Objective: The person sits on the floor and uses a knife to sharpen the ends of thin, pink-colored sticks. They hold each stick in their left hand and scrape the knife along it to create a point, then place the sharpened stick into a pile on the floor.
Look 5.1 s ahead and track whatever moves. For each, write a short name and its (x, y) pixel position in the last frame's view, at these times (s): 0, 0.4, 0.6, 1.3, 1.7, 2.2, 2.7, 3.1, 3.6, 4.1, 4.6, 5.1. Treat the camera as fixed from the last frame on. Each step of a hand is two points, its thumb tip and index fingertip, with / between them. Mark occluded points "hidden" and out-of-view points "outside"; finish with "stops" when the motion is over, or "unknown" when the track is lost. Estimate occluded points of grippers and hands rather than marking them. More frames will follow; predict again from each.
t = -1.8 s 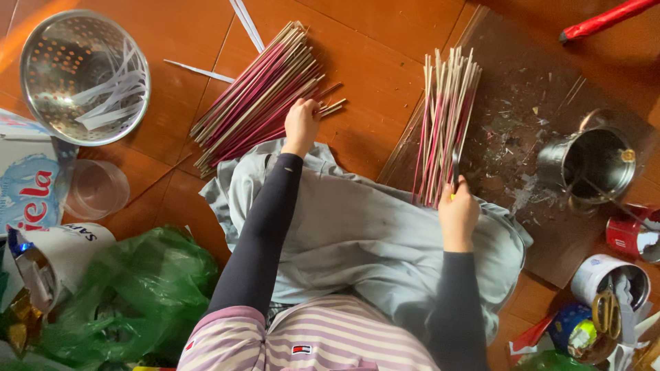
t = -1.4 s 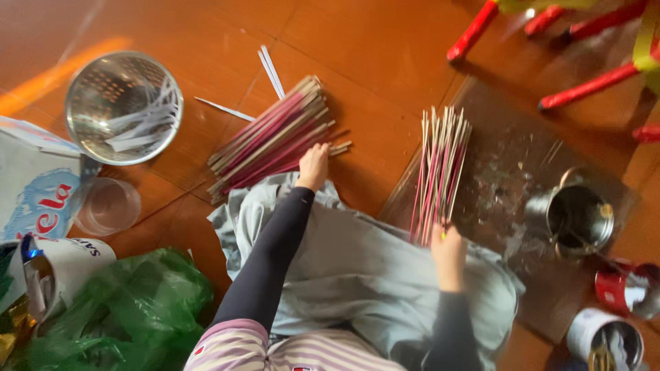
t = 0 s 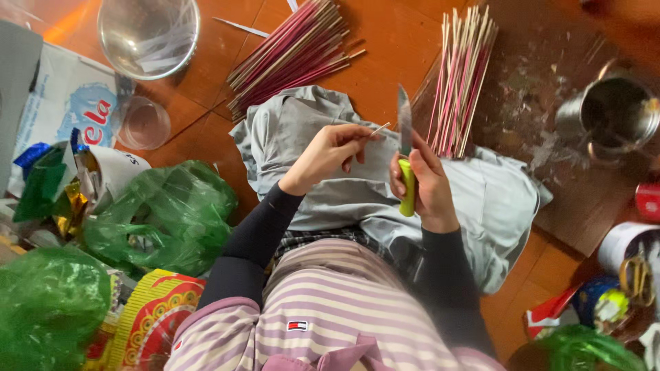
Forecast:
knife with lime-green handle: (405, 153) (387, 169) (391, 175) (390, 185) (385, 179) (379, 186) (390, 180) (380, 177) (383, 180) (381, 183) (398, 177) (385, 177)
thin pink bamboo stick: (335, 157) (330, 172) (328, 172) (317, 177) (307, 172) (315, 183) (308, 181) (321, 183) (337, 178) (345, 176) (364, 171) (367, 171)
left hand: (362, 141)/(376, 138) (365, 154)/(378, 154) (367, 157)/(376, 159) (368, 166)/(373, 169) (369, 169)/(370, 167) (369, 173)/(369, 178) (367, 172)/(371, 173) (368, 170)/(371, 176) (372, 171)/(371, 180) (370, 174)/(369, 178) (366, 172)/(372, 174) (370, 173)/(375, 172)
right hand: (416, 153)/(405, 126) (400, 164)/(376, 149) (407, 169)/(376, 153) (405, 173)/(376, 163) (397, 170)/(383, 166) (392, 176)/(365, 164) (403, 173)/(380, 155) (393, 170)/(368, 158) (393, 173)/(368, 165) (393, 176)/(366, 164) (414, 167)/(383, 154) (394, 171)/(375, 156)

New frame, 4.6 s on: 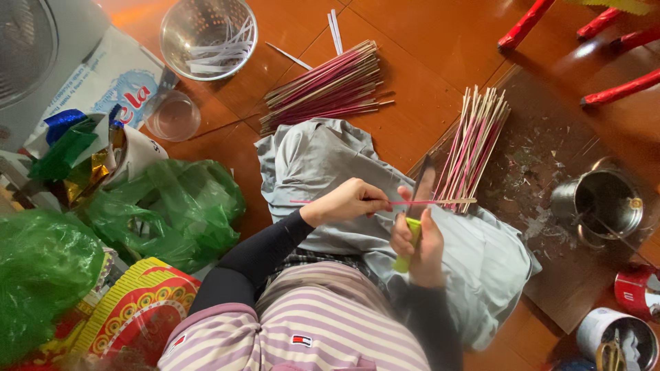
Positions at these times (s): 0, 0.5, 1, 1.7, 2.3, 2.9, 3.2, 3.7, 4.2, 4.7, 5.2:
knife with lime-green handle: (415, 214) (400, 212) (413, 215) (399, 213) (414, 215) (413, 213) (410, 212) (403, 209) (399, 211) (431, 211) (445, 194)
thin pink bamboo stick: (384, 202) (387, 203) (410, 207) (413, 203) (444, 205) (463, 201) (476, 201) (474, 196) (467, 187) (440, 141) (479, 148)
left hand: (385, 204)/(389, 207) (389, 205)/(392, 206) (385, 208)/(388, 212) (389, 205)/(391, 206) (384, 204)/(389, 206) (385, 205)/(386, 209) (385, 205)/(386, 207) (392, 204)/(394, 199) (385, 202)/(392, 194) (383, 181)/(386, 183) (418, 206)/(412, 217)
right hand: (432, 208)/(405, 191) (411, 208)/(394, 192) (427, 211)/(403, 192) (411, 208)/(393, 193) (429, 206)/(400, 190) (431, 205)/(404, 189) (425, 204)/(397, 188) (416, 203)/(396, 190) (411, 204)/(396, 208) (420, 204)/(421, 192) (427, 191)/(421, 192)

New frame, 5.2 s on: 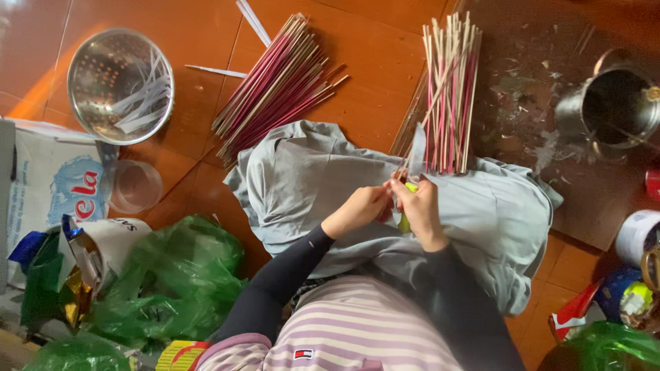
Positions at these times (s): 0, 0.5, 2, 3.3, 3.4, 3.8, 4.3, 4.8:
knife with lime-green handle: (412, 177) (466, 139) (450, 143) (373, 192) (372, 193) (372, 200) (373, 208) (373, 209)
thin pink bamboo stick: (429, 115) (465, 86) hidden hidden hidden hidden hidden hidden
thin pink bamboo stick: hidden (303, 114) (296, 127) (311, 213) (310, 212) (309, 213) (302, 216) (299, 218)
left hand: (392, 195)/(391, 206) (335, 113)/(332, 106) (316, 101)/(319, 91) (337, 180)/(350, 176) (339, 180)/(349, 179) (343, 181)/(348, 181) (341, 187)/(347, 186) (342, 191)/(345, 193)
right hand: (394, 181)/(389, 183) (458, 141)/(467, 139) (445, 151)/(457, 144) (384, 186)/(361, 174) (383, 188)/(358, 176) (383, 193)/(356, 183) (382, 202)/(356, 188) (382, 202)/(358, 191)

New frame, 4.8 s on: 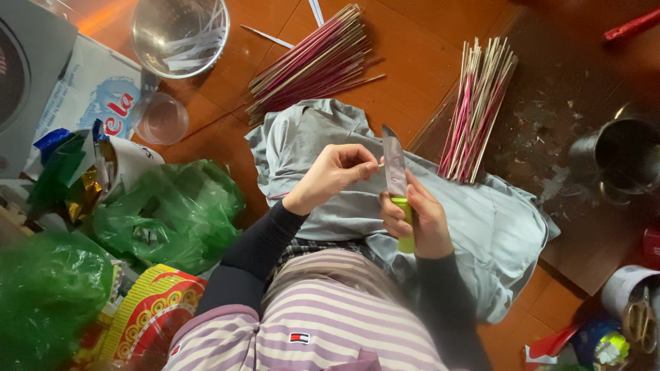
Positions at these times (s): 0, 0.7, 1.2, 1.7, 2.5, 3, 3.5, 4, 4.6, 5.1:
knife with lime-green handle: (398, 191) (391, 188) (385, 191) (393, 192) (391, 197) (389, 200) (394, 200) stops
thin pink bamboo stick: (325, 181) (316, 177) (321, 189) (324, 185) (333, 189) (350, 190) (358, 187) (373, 190) (395, 190) (423, 185)
left hand: (373, 166)/(375, 169) (375, 172)/(372, 174) (376, 174)/(373, 177) (376, 178)/(379, 181) (381, 187)/(381, 187) (383, 191)/(383, 192) (377, 193)/(376, 197) (380, 194)/(378, 198) (385, 193)/(382, 197) (388, 189)/(383, 196)
right hand: (410, 185)/(388, 170) (405, 182)/(391, 169) (395, 184)/(378, 168) (405, 187)/(382, 168) (403, 188)/(375, 194) (404, 193)/(378, 177) (409, 193)/(381, 172) (409, 196)/(381, 174) (409, 188)/(379, 179) (411, 188)/(383, 182)

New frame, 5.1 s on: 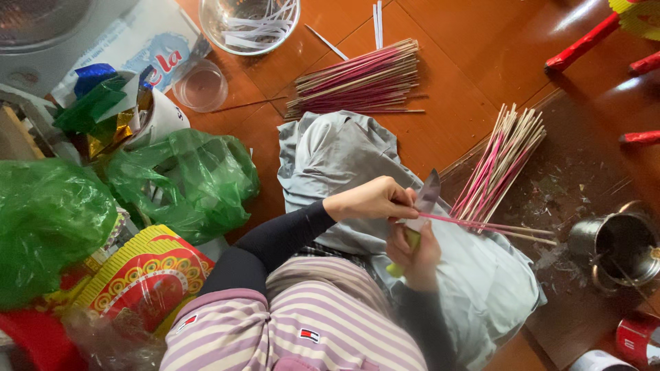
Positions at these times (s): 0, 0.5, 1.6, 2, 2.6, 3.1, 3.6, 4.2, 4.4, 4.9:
knife with lime-green handle: (415, 224) (414, 220) (415, 216) (425, 215) (409, 208) (374, 245) (366, 246) (457, 203) (494, 207) (482, 210)
thin pink bamboo stick: (450, 220) (474, 221) (520, 216) (547, 219) (543, 195) (490, 175) (553, 154) (470, 127) (503, 159) hidden
left hand: (416, 213)/(408, 219) (415, 210)/(408, 215) (412, 202)/(407, 209) (409, 199)/(407, 209) (412, 193)/(406, 189) (416, 194)/(418, 189) (447, 195)/(454, 183) (420, 157)/(418, 147) (405, 113)/(406, 108) (408, 118)/(414, 108)
right hand: (435, 219)/(408, 206) (432, 216)/(405, 201) (433, 211)/(409, 188) (449, 214)/(422, 186) (424, 206)/(405, 203) (383, 205)/(368, 216) (377, 202)/(361, 203) (451, 202)/(450, 198) (487, 210)/(494, 216) (473, 209)/(479, 219)

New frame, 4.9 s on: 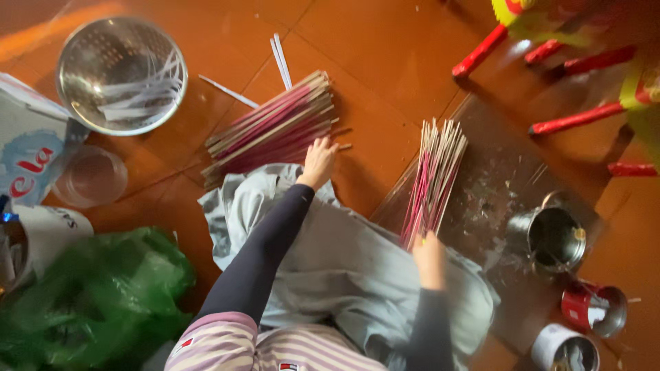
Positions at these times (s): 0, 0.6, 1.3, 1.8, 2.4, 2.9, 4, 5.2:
knife with lime-green handle: (425, 231) (416, 223) (416, 252) (412, 265) (394, 265) (378, 258) (395, 266) (378, 308)
thin pink bamboo stick: (289, 158) (286, 168) (308, 255) (336, 331) (340, 333) (333, 314) (307, 299) (334, 317)
left hand: (333, 159)/(337, 148) (331, 162)/(335, 155) (356, 232)/(373, 222) (356, 288)/(362, 291) (309, 237)/(319, 218) (348, 267)/(355, 258) (335, 246)/(341, 246) (347, 271)/(357, 282)
right hand: (417, 233)/(424, 240) (409, 226)/(413, 227) (399, 251)/(395, 236) (389, 268)/(389, 267) (376, 269)/(375, 274) (361, 261)/(358, 260) (378, 264)/(370, 263) (391, 303)/(372, 290)

